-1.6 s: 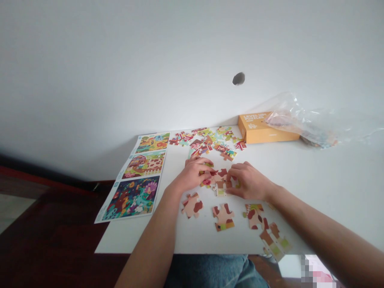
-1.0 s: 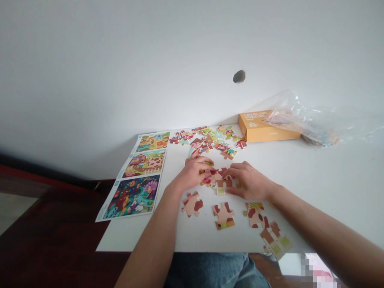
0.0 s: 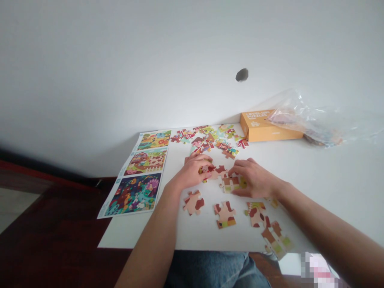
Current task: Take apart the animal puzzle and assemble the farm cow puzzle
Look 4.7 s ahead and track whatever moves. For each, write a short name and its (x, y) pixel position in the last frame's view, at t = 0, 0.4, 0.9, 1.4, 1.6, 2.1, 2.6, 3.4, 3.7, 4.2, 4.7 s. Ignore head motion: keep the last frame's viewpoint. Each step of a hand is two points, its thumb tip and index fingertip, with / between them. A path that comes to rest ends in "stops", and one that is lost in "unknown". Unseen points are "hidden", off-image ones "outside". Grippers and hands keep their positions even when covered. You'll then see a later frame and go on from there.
brown cow legs and fence puzzle piece: (230, 183) (233, 182) (234, 182) (219, 187) (218, 188) (219, 187) (224, 184) (235, 184) (237, 181) (233, 181) (249, 172)
left hand: (210, 174)/(213, 169) (209, 173)/(213, 168) (208, 172)/(212, 167) (213, 168)/(219, 165) (215, 170)/(222, 168) (214, 170)/(221, 169) (216, 175)/(222, 172) (214, 175)/(219, 169) stops
right hand: (235, 191)/(231, 179) (236, 190)/(233, 178) (236, 189)/(232, 177) (223, 197)/(218, 180) (222, 198)/(217, 181) (223, 197)/(218, 181) (229, 182)/(224, 178) (239, 180)/(235, 179) (240, 176)/(238, 173) (236, 186)/(232, 174) (254, 170)/(250, 166)

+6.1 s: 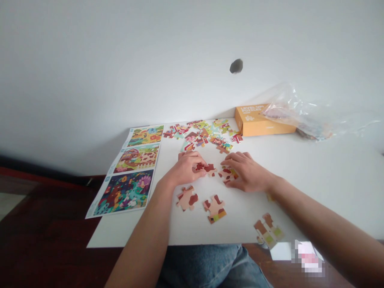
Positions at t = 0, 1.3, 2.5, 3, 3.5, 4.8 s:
spotted cow rump puzzle piece: (228, 174) (223, 167) (219, 171) (218, 172) (218, 172) (225, 175)
left hand: (205, 172)/(206, 169) (208, 174)/(209, 170) (209, 175)/(210, 171) (210, 175)/(211, 171) (208, 173)/(211, 170) (180, 153)/(182, 149)
right hand: (226, 184)/(223, 168) (220, 176)/(219, 166) (220, 175)/(221, 174) (219, 176)/(224, 175) (221, 175)/(227, 175) (244, 154)/(254, 149)

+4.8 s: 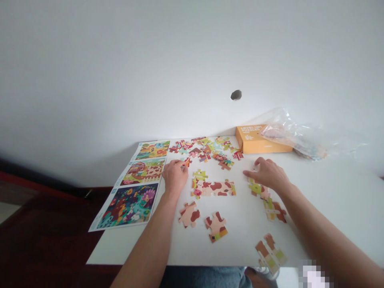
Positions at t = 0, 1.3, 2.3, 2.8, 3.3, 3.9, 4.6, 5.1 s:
brown cow legs and fence puzzle piece: (254, 178) (220, 177) (218, 176) (219, 176) (237, 173) (230, 191) (226, 196) (227, 198)
left hand: (184, 167)/(186, 164) (209, 175)/(213, 174) (203, 183)/(214, 173) (206, 186)/(215, 172) (212, 192)/(220, 184) (209, 188)/(215, 182) stops
right hand: (246, 170)/(255, 166) (227, 177)/(224, 166) (225, 177)/(223, 173) (227, 177)/(225, 174) (242, 169)/(240, 169) (234, 184)/(235, 184) (231, 194)/(230, 190) (232, 194)/(233, 193)

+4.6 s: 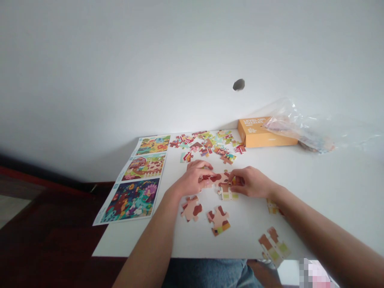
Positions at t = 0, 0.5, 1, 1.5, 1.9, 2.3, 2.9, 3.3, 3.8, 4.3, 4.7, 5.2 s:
brown cow legs and fence puzzle piece: (228, 190) (229, 192) (227, 191) (232, 193) (234, 194) (232, 192) (234, 190) (239, 186) (239, 188) (225, 189) stops
left hand: (211, 182)/(217, 178) (211, 181)/(217, 178) (210, 181)/(217, 178) (210, 181)/(216, 177) (210, 181)/(215, 177) (209, 181)/(216, 176) (210, 178)/(215, 174) (207, 176)/(214, 174) (205, 174)/(210, 171) (213, 176)/(217, 172) (212, 177)/(220, 174) (212, 178)/(220, 177)
right hand: (233, 188)/(232, 184) (234, 188)/(236, 187) (232, 195)/(229, 184) (233, 195)/(239, 192) (238, 207)/(233, 190) (232, 204)/(228, 181) (236, 201)/(236, 186) (248, 192)/(236, 182) (243, 195)/(234, 183) (228, 197)/(221, 188) (227, 198)/(221, 191) (230, 197)/(226, 191)

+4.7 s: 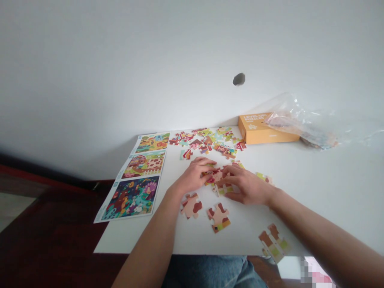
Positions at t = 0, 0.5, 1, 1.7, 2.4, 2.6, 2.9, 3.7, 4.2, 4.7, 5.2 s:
brown cow legs and fence puzzle piece: (224, 186) (227, 187) (228, 186) (231, 186) (245, 181) (245, 182) (245, 183) (244, 187) hidden hidden hidden
cow belly puzzle piece with grass edge: (218, 217) (218, 217) (218, 217) (218, 217) (217, 215) (220, 207) (220, 201) (224, 193) (223, 193) (216, 192) (216, 192)
left hand: (212, 175)/(220, 171) (212, 175)/(220, 174) (210, 174)/(218, 175) (212, 174)/(214, 174) (215, 177)/(217, 172) (214, 177)/(218, 173) (214, 176)/(218, 173) (212, 177)/(216, 175) (210, 174)/(212, 174) stops
right hand: (227, 195)/(221, 188) (230, 194)/(226, 188) (234, 192)/(231, 183) (235, 195)/(234, 182) (227, 224)/(218, 207) (232, 206)/(221, 195) (225, 214)/(218, 196) (238, 198)/(240, 190) (233, 198)/(233, 192) (232, 201)/(222, 188) (222, 202)/(220, 188)

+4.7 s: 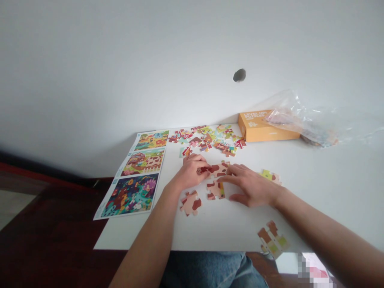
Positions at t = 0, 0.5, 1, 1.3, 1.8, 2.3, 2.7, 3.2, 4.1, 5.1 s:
left hand: (210, 172)/(212, 170) (210, 173)/(213, 171) (210, 174)/(213, 172) (211, 175)/(214, 172) (210, 173)/(214, 172) (214, 178)/(213, 173) (212, 174)/(213, 172) (206, 168)/(213, 170) (180, 150)/(184, 150) (192, 156)/(194, 157)
right hand: (231, 198)/(222, 186) (221, 199)/(219, 186) (222, 198)/(221, 185) (221, 195)/(220, 183) (221, 195)/(220, 184) (222, 196)/(217, 182) (222, 196)/(216, 174) (222, 196)/(217, 174) (242, 157)/(240, 152) (235, 170)/(235, 166)

